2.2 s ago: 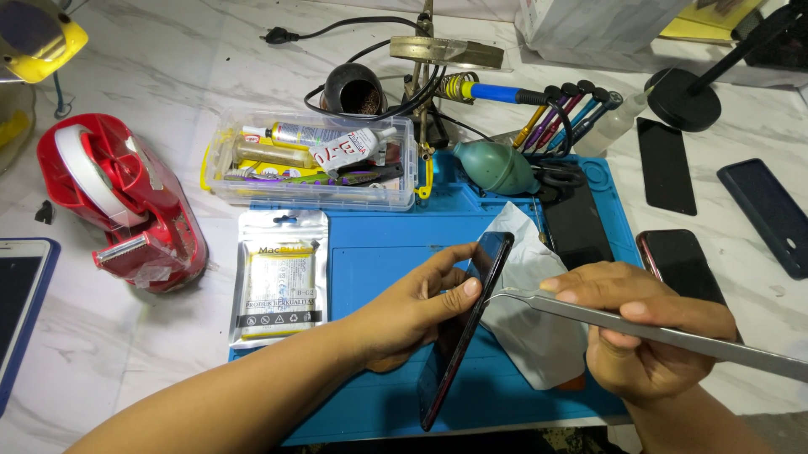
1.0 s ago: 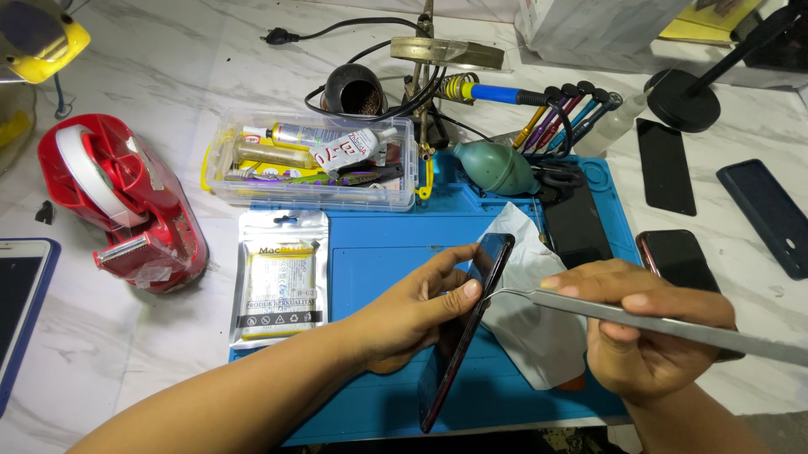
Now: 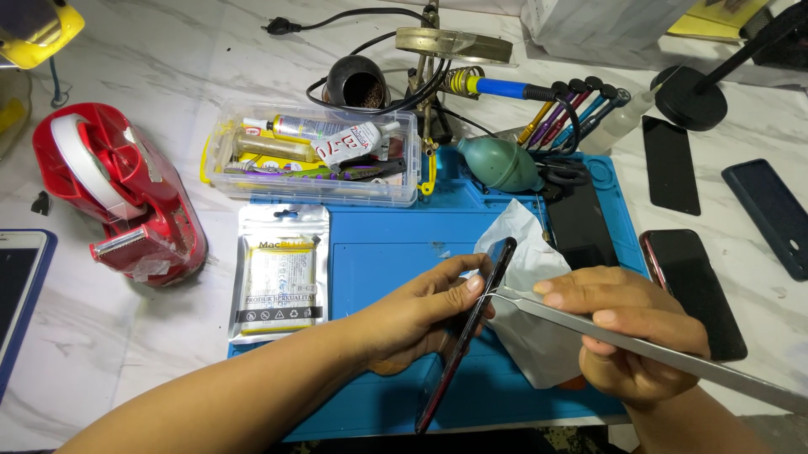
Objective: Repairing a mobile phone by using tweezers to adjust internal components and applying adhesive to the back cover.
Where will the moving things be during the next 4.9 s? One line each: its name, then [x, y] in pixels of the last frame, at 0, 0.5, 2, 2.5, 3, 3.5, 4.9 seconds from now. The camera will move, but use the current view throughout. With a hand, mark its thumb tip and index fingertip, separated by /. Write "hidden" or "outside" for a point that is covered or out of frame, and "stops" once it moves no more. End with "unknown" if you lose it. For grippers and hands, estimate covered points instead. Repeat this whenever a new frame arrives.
curved metal tweezers: [644, 348] [644, 359] [640, 366] [632, 374] [647, 303] [655, 336] [633, 362]
right hand: [590, 329]/[606, 314] [588, 339]/[599, 325] [581, 343]/[596, 325] [577, 346]/[590, 332] [590, 298]/[601, 281] [595, 317]/[604, 298] [579, 337]/[596, 323]

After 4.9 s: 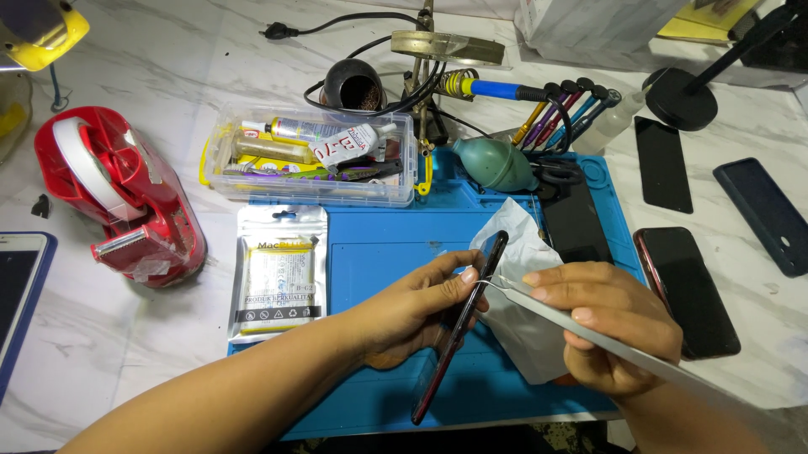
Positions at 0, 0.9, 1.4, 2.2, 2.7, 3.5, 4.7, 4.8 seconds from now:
maroon smartphone: [461, 327] [462, 328] [464, 330] [443, 311] [441, 304] [448, 312] [459, 342] [460, 342]
curved metal tweezers: [621, 351] [646, 323] [649, 318] [642, 226] [619, 230] [608, 215] [648, 304] [649, 303]
left hand: [474, 274]/[489, 261] [474, 276]/[489, 262] [479, 280]/[492, 270] [428, 239]/[514, 269] [428, 233]/[511, 265] [432, 238]/[521, 284] [450, 279]/[536, 344] [449, 281]/[537, 345]
right hand: [570, 328]/[586, 314] [592, 306]/[599, 289] [602, 309]/[610, 292] [638, 239]/[634, 213] [619, 234]/[613, 220] [585, 235]/[594, 203] [613, 302]/[630, 286] [613, 302]/[630, 286]

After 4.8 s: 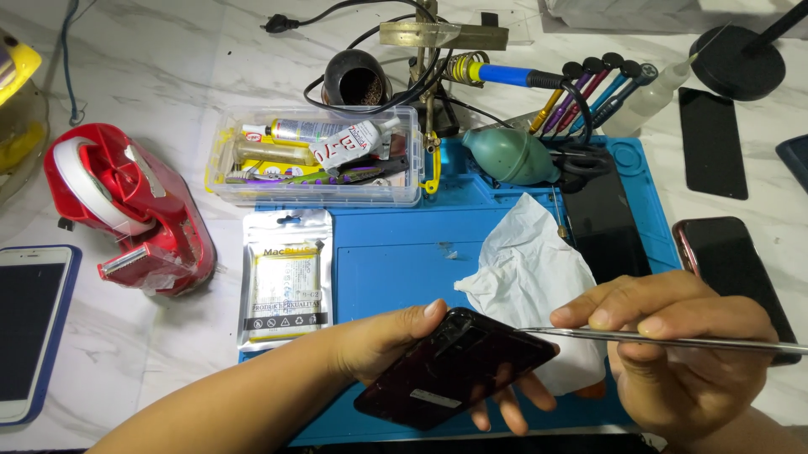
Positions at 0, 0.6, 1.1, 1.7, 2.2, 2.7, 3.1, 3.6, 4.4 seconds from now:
maroon smartphone: [454, 370] [456, 372] [458, 347] [438, 335] [441, 351] [435, 348] [436, 348] [439, 333] [442, 324]
curved metal tweezers: [669, 339] [681, 347] [681, 330] [632, 364] [614, 381] [599, 380] [595, 381] [595, 369] [594, 371]
left hand: [439, 306]/[543, 370] [440, 312]/[547, 371] [477, 296]/[481, 289] [450, 257]/[432, 258] [458, 266]/[451, 271] [451, 246]/[447, 262] [457, 246]/[449, 263] [442, 236]/[431, 254] [440, 236]/[425, 250]
right hand: [627, 334]/[647, 318] [648, 352]/[669, 332] [654, 326]/[670, 315] [590, 356]/[613, 339] [577, 371]/[599, 360] [559, 375]/[563, 360] [550, 373]/[552, 358] [543, 355]/[554, 343] [526, 344]/[537, 332]

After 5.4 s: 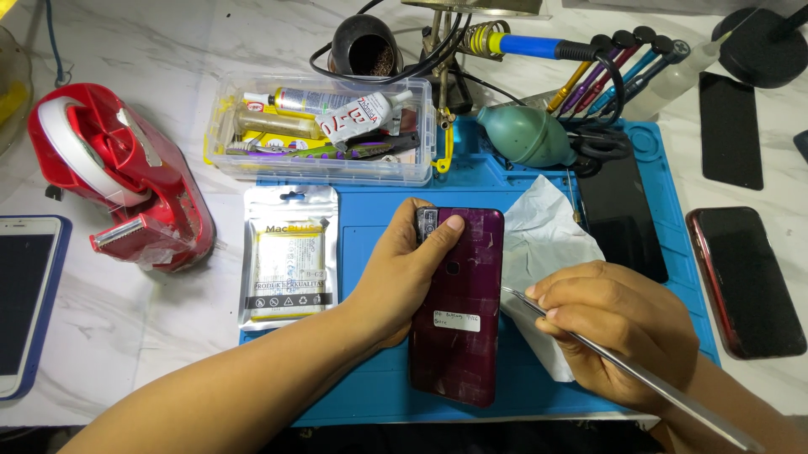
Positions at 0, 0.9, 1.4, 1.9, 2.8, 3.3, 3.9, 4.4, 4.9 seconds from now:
curved metal tweezers: [621, 363] [631, 359] [629, 361] [634, 366] [574, 240] [537, 238] [537, 267] [519, 260] [516, 254]
left hand: [456, 219]/[440, 233] [454, 217]/[443, 228] [455, 219]/[444, 227] [455, 218]/[444, 229] [444, 210]/[438, 218] [434, 212]/[435, 220] [440, 223]/[445, 225] [433, 212]/[441, 215] [421, 206]/[435, 204]
right hand: [539, 329]/[549, 318] [548, 325]/[561, 313] [541, 327]/[554, 315] [546, 327]/[556, 319] [558, 242]/[577, 260] [524, 236]/[531, 232] [516, 247]/[519, 252] [521, 299]/[522, 276] [531, 289]/[511, 268]

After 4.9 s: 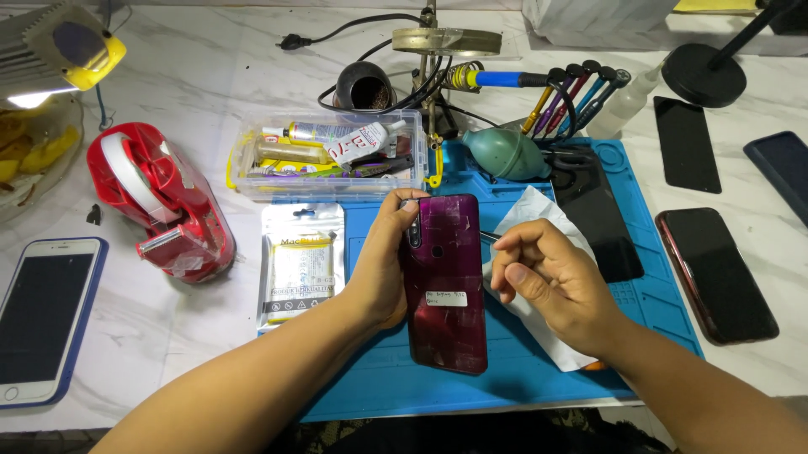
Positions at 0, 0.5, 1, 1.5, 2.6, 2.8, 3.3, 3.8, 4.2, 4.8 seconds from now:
maroon smartphone: [446, 282] [447, 277] [449, 274] [468, 270] [501, 264] [501, 269] stops
left hand: [415, 204]/[427, 205] [413, 203]/[428, 201] [422, 214]/[433, 206] [423, 214]/[438, 159] [467, 235]/[473, 229] [475, 249]/[471, 232] [483, 260]/[476, 242] [489, 267]/[478, 246] [484, 258]/[478, 247] [484, 257]/[478, 248]
right hand: [510, 267]/[494, 252] [517, 263]/[489, 260] [490, 256]/[457, 249] [499, 247]/[470, 234] [520, 226]/[492, 224] [518, 227]/[492, 227] [505, 236]/[481, 240] [507, 236]/[479, 236] [507, 234]/[483, 238] [510, 233]/[490, 238]

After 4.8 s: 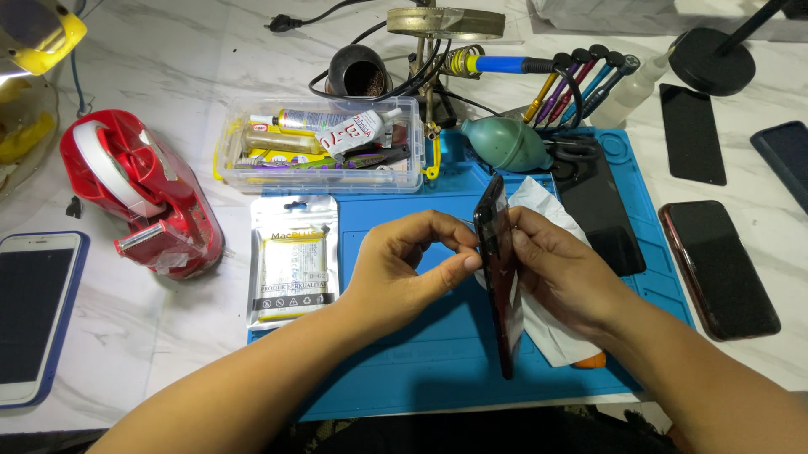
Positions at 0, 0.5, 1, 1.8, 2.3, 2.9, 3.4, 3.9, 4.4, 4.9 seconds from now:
maroon smartphone: [499, 275] [500, 255] [503, 249] [497, 252] [482, 261] [502, 256] [497, 266] [499, 274] [504, 251] [527, 259]
curved metal tweezers: hidden hidden hidden hidden hidden [469, 228] [484, 232] [489, 233] [482, 228] [499, 233]
small B-7000 glue tube: [353, 131] [353, 131] [353, 131] [353, 131] [353, 131] [353, 131] [353, 131] [389, 145] [408, 134] [449, 226]
large silver and yellow adhesive tube: [311, 120] [311, 120] [311, 120] [311, 120] [313, 120] [321, 123] [325, 124] [339, 134] [329, 105] [344, 83]
left hand: [481, 257]/[474, 248] [465, 241]/[468, 229] [464, 240]/[465, 233] [433, 206]/[445, 200] [298, 136]/[283, 114] [287, 138]/[277, 113] [301, 139]/[294, 107] [309, 153]/[301, 135] [304, 118]/[272, 104] [308, 104]/[284, 80]
right hand: [509, 230]/[488, 234] [532, 225]/[504, 220] [539, 222]/[512, 213] [535, 220]/[506, 214] [516, 222]/[490, 222] [549, 244]/[528, 243] [542, 252]/[523, 253] [541, 256]/[517, 256] [546, 258]/[531, 247] [538, 270]/[542, 245]

